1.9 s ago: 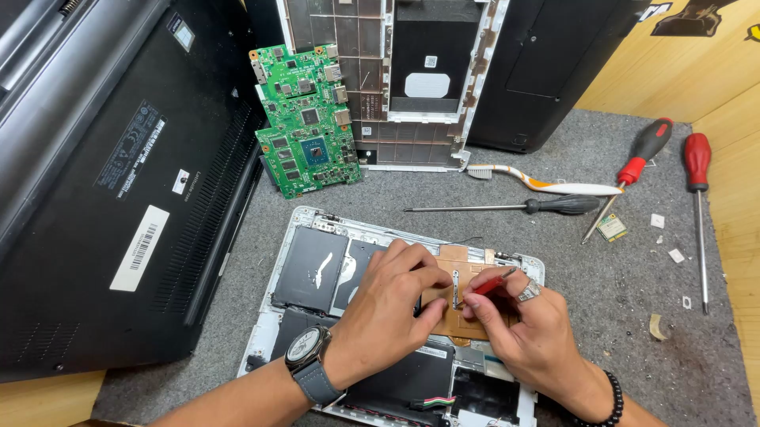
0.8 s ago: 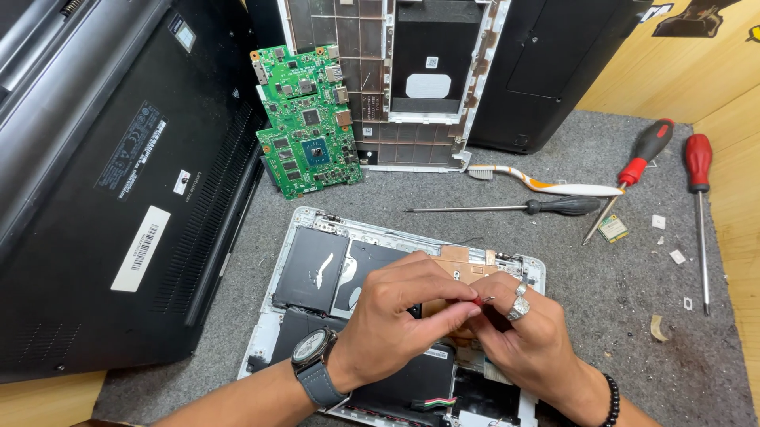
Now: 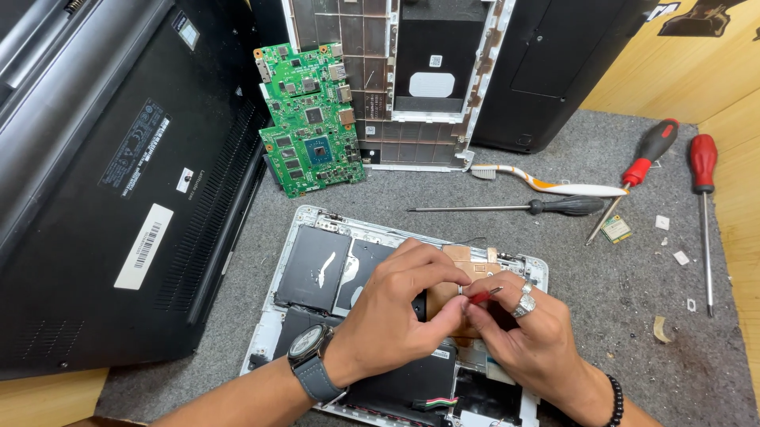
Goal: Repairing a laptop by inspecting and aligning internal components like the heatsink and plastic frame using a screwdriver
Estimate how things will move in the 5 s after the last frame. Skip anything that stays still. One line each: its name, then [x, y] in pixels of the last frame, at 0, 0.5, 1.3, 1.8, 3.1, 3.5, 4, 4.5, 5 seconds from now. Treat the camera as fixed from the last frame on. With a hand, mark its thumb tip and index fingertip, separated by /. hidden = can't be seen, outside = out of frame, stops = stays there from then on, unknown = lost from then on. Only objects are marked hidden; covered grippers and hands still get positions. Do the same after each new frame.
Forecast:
copper heatsink plate: [471, 275] [473, 285] [472, 300] [476, 307] [462, 280] stops
small red precision screwdriver: [481, 297] [489, 292] [542, 283] [544, 282] [524, 302] [522, 300] [523, 303] [518, 316] [519, 314]
left hand: [461, 299]/[468, 286] [451, 312]/[459, 301] [451, 332]/[443, 262] [464, 339]/[454, 268] [454, 288]/[444, 266] [454, 288]/[441, 269] [454, 289]/[437, 269] stops
right hand: [469, 304]/[473, 299] [470, 302]/[480, 298] [517, 289]/[524, 282] [519, 287]/[525, 281] [500, 307]/[511, 297] [497, 306]/[507, 296] [499, 308]/[511, 297] [491, 315]/[506, 308] [491, 315]/[506, 305]

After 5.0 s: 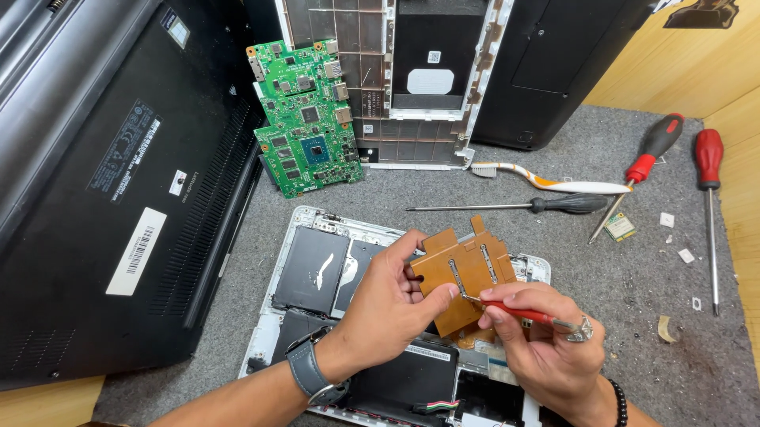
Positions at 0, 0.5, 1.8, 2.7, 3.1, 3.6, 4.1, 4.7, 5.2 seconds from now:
copper heatsink plate: [467, 276] [465, 276] [464, 279] [469, 282] [469, 282] [459, 275] [450, 267] [461, 269] [461, 269]
small red precision screwdriver: [524, 313] [518, 322] [522, 325] [540, 291] [616, 224] [552, 171] stops
long black-handled screwdriver: [522, 206] [522, 206] [522, 206] [522, 206] [522, 206] [530, 209] [687, 182] [621, 242] [623, 240]
left hand: [458, 288]/[437, 271] [457, 289]/[440, 271] [458, 291]/[436, 275] [466, 296]/[469, 307] [453, 287]/[458, 300] [441, 278]/[443, 296] [427, 255]/[429, 280] [442, 266]/[443, 284] [442, 266]/[445, 284]
right hand: [495, 315]/[510, 304] [480, 317]/[505, 314] [495, 311]/[492, 294] [523, 287]/[532, 289] [604, 215]/[607, 196] [563, 224]/[563, 203] outside/[756, 209] [729, 205]/[678, 220] [732, 205]/[682, 220]

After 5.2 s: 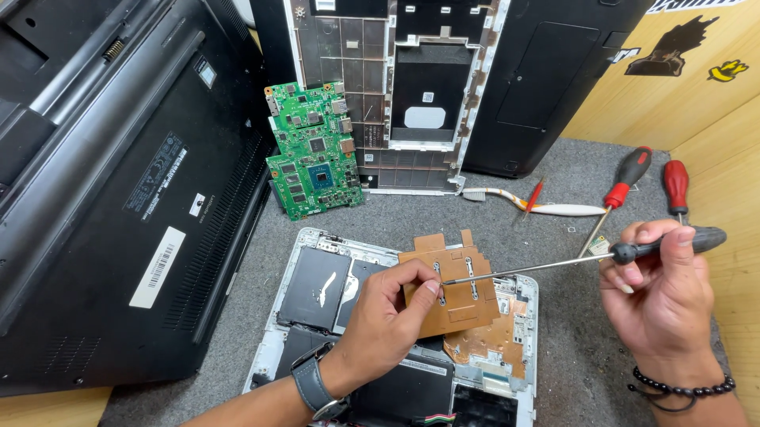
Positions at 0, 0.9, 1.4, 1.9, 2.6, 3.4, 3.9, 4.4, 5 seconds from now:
copper heatsink plate: [452, 286] [447, 282] [444, 278] [436, 264] [437, 260] [436, 261] [433, 257] [386, 210] [375, 202]
long black-handled screwdriver: [593, 257] [600, 261] [605, 264] [608, 269] [602, 274] [597, 276] [596, 286] [531, 288] [515, 287]
left hand: [435, 283]/[438, 300] [432, 282]/[431, 299] [430, 278]/[431, 295] [420, 291]/[432, 280] [422, 292]/[433, 263] [423, 291]/[431, 265] [418, 291]/[432, 253] [382, 242]/[338, 179] [365, 239]/[346, 178]
right hand: [686, 227]/[647, 241] [686, 240]/[657, 249] [651, 264]/[628, 247] [664, 262]/[642, 256] [650, 273]/[631, 264] [647, 274]/[627, 267] [646, 293]/[618, 283] [553, 313]/[601, 313] [536, 312]/[589, 308]

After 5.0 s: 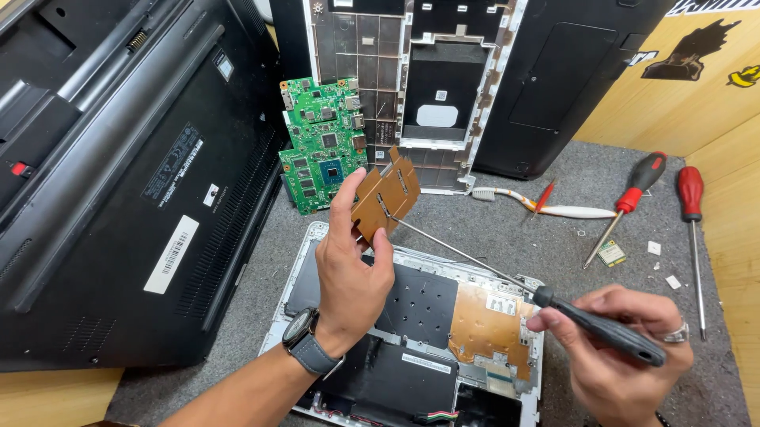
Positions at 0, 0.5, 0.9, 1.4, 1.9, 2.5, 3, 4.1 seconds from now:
copper heatsink plate: [387, 198] [400, 205] [389, 197] [384, 193] [386, 195] [447, 243] [441, 238] [435, 236]
long black-handled screwdriver: [525, 287] [520, 275] [549, 238] [538, 304] [559, 312] [568, 266] [566, 267] [561, 266]
left hand: [376, 235]/[359, 174] [384, 234]/[364, 176] [369, 222]/[358, 198] [367, 215]/[353, 195] [369, 218]/[358, 196] [419, 249]/[418, 220] [419, 246]/[409, 221] [419, 247]/[403, 222]
right hand: [544, 314]/[600, 311] [573, 307]/[564, 294] [605, 280]/[589, 257] [585, 301]/[574, 294] [594, 298]/[602, 304] [618, 259]/[619, 274] [613, 258]/[613, 271] [606, 261]/[607, 272]

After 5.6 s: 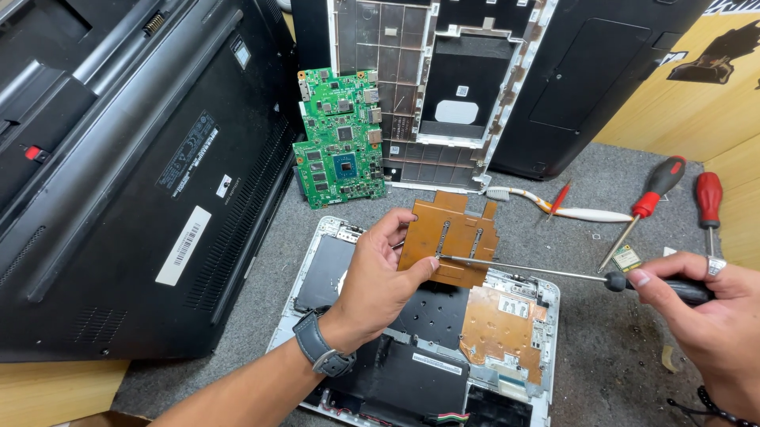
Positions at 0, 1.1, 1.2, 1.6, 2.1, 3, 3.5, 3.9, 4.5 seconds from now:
long black-handled screwdriver: [587, 278] [585, 278] [585, 278] [584, 278] [581, 277] [582, 276] [579, 278] [576, 280] [570, 279]
left hand: [440, 259]/[429, 224] [436, 258]/[428, 227] [437, 258]/[429, 227] [427, 249]/[422, 225] stops
right hand: [634, 271]/[637, 281] [632, 272]/[634, 286] [633, 272]/[637, 287] [632, 272]/[634, 286] [629, 272]/[630, 283] [628, 271]/[629, 281] [626, 275]/[628, 285] [624, 278]/[628, 289] [618, 280]/[624, 290]

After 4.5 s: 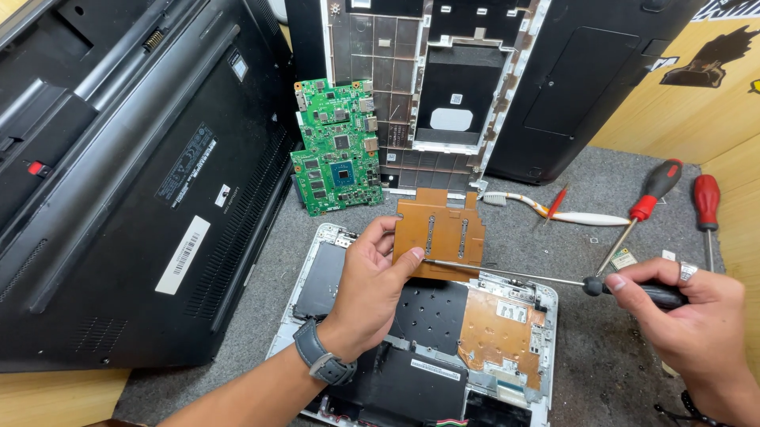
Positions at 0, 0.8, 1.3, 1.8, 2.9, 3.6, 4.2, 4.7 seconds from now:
long black-handled screwdriver: [566, 281] [558, 279] [550, 277] [553, 277] [561, 278] stops
right hand: [614, 281]/[620, 292] [608, 279]/[611, 291] [598, 279]/[602, 287] [602, 279]/[606, 287] [609, 281]/[613, 289] [616, 280]/[622, 288] [611, 278]/[616, 283] [611, 280]/[615, 286]

